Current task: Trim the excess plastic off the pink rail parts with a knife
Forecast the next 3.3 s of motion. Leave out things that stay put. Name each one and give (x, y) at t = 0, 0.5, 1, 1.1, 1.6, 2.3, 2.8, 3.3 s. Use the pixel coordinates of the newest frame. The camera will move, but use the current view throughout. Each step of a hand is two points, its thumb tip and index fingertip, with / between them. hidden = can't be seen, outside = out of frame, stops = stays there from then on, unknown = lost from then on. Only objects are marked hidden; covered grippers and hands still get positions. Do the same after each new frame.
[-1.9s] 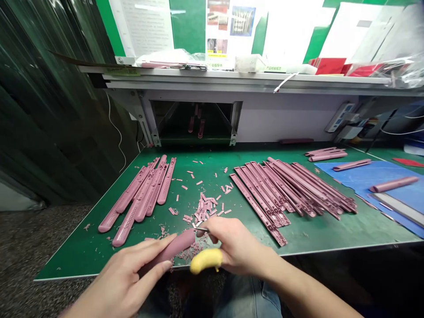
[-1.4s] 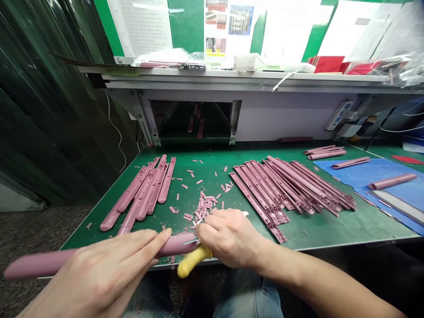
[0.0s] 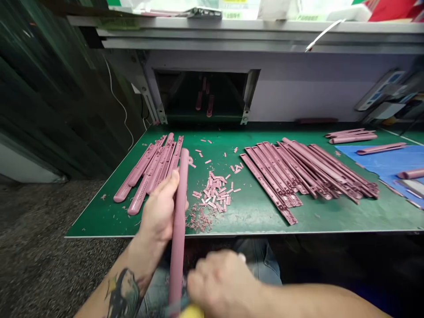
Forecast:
pink plastic rail: (179, 228) (189, 247) (176, 219) (176, 231) (189, 255) (126, 204) (118, 218) (171, 213)
small metal trimming knife: (209, 284) (214, 187) (223, 316) (223, 271) (217, 210) (211, 243) (209, 231) (232, 236)
left hand: (176, 171)/(184, 180) (196, 205)/(195, 197) (177, 176)/(177, 173) (179, 179)/(180, 174) (196, 221)/(195, 207) (123, 207)/(142, 179) (128, 243)/(151, 186) (171, 218)/(139, 192)
right hand: (188, 298)/(203, 290) (196, 196)/(209, 188) outside (195, 301)/(208, 278) (195, 229)/(214, 219) (204, 252)/(198, 244) (203, 235)/(202, 235) (201, 252)/(206, 246)

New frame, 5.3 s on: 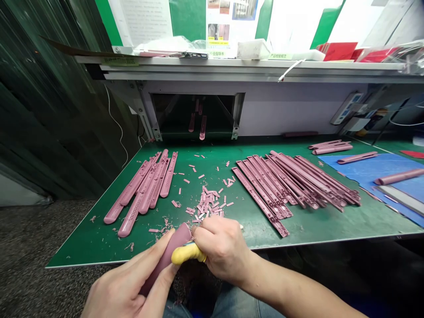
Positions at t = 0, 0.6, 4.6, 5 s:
pink plastic rail: (152, 274) (105, 277) (249, 201) (249, 201)
pink plastic rail: (203, 127) (203, 127) hidden (112, 229)
small metal trimming knife: (209, 236) (210, 235) (241, 241) (215, 216)
left hand: (173, 268)/(177, 231) (162, 267)/(178, 234) unknown
right hand: (192, 235)/(202, 246) (193, 237)/(204, 242) (223, 221)/(218, 231) (196, 232)/(206, 223)

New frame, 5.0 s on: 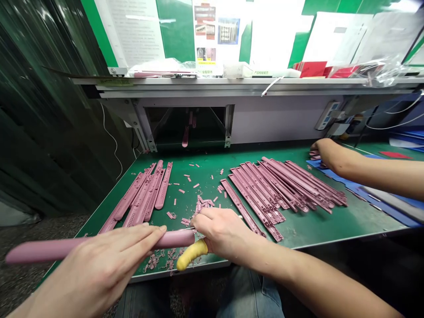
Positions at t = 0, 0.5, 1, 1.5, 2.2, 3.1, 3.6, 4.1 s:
pink plastic rail: (106, 246) (135, 260) (161, 272) (173, 275) (157, 266) (159, 268) (178, 290) (176, 282)
small metal trimming knife: (209, 226) (210, 232) (218, 220) (201, 216) (204, 237) outside (208, 229) (208, 224)
right hand: (190, 244)/(200, 233) (200, 236)/(205, 242) (208, 223)/(200, 223) (191, 223)/(201, 220) (180, 267)/(193, 250) outside (184, 247)/(200, 232) (188, 237)/(202, 233)

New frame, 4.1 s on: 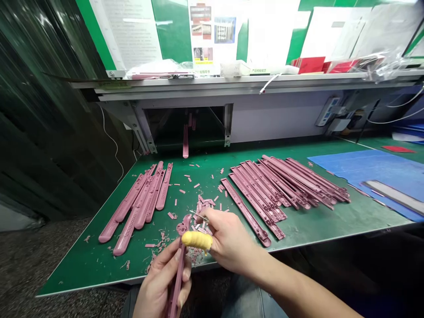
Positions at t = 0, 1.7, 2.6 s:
pink plastic rail: (178, 281) (127, 252) (110, 237)
small metal trimming knife: (209, 223) (214, 261) (209, 255)
left hand: (184, 251)/(186, 244) (164, 271)/(179, 246) (142, 273)/(178, 258)
right hand: (189, 236)/(203, 233) (186, 284)/(189, 282) (189, 265)/(203, 263)

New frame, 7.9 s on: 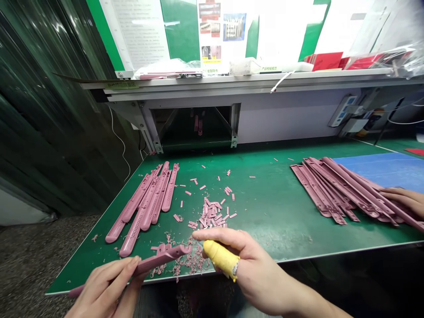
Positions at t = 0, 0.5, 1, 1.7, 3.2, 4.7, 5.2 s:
pink plastic rail: (132, 269) (155, 270) (176, 271) (180, 290) (185, 274) (183, 269) (169, 271)
small metal trimming knife: (215, 247) (208, 253) (216, 220) (207, 249) (209, 216) (208, 229) (210, 239)
right hand: (205, 252)/(190, 240) (204, 258)/(186, 241) (213, 228)/(202, 214) (189, 269)/(201, 263) (191, 228)/(205, 221) (192, 228)/(202, 244) (204, 239)/(197, 236)

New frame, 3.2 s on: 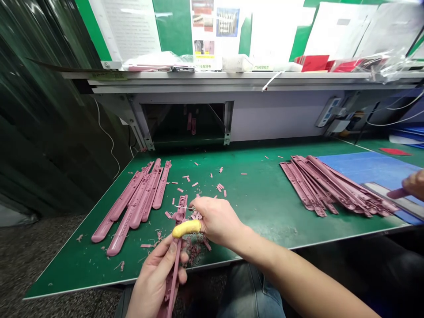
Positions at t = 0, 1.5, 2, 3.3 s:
pink plastic rail: (175, 269) (172, 264) (158, 267) (104, 243)
small metal trimming knife: (201, 212) (198, 224) (201, 233) (202, 256)
left hand: (182, 241)/(182, 236) (174, 251)/(179, 237) (159, 236)/(165, 227) (145, 248)/(127, 215)
right hand: (182, 224)/(196, 216) (182, 223)/(192, 239) (194, 234)/(187, 231) (177, 277)/(188, 283)

